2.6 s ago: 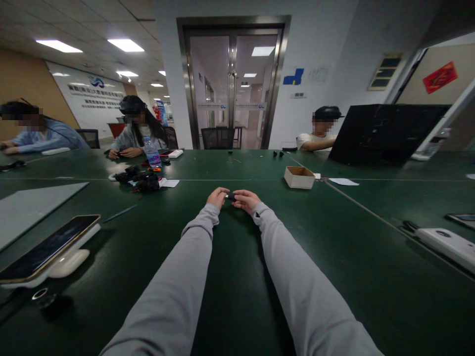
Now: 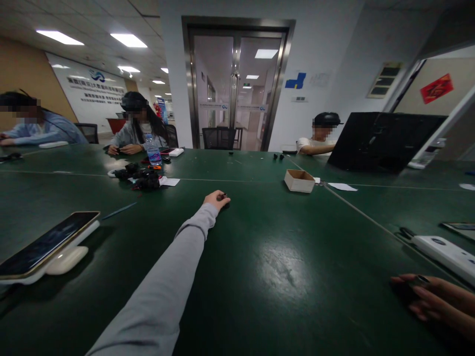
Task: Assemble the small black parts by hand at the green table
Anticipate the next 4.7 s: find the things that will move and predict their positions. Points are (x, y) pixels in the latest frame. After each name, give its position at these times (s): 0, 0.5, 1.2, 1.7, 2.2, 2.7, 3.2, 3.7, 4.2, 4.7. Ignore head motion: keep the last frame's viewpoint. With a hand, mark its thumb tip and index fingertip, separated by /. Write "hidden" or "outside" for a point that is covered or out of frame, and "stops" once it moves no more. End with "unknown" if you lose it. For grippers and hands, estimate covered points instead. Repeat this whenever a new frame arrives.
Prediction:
small black connector with metal ring: (220, 197) (224, 197) (229, 195) stops
left hand: (230, 200)/(226, 198) (227, 189)/(223, 191) (229, 188)/(226, 189) (227, 192)/(227, 189) (226, 191)/(225, 192) (225, 188)/(223, 200) (228, 191)/(227, 189) stops

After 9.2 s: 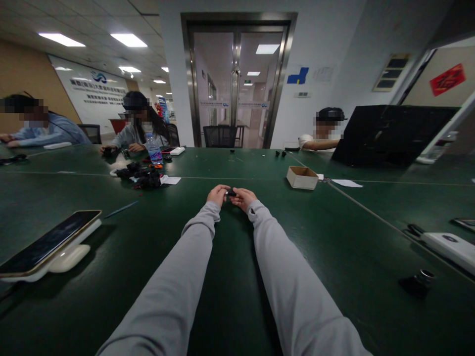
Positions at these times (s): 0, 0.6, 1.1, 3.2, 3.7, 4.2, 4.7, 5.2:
small black connector with metal ring: (231, 192) (231, 192) (228, 193) hidden hidden (51, 291) stops
small black connector with metal ring: (423, 280) (423, 280) (423, 280) (308, 219) (241, 198) (240, 197) stops
right hand: (232, 188)/(235, 191) (233, 189)/(235, 191) (230, 194)/(232, 190) (301, 226)/(299, 218) (234, 201)/(236, 197) (234, 200)/(235, 197) stops

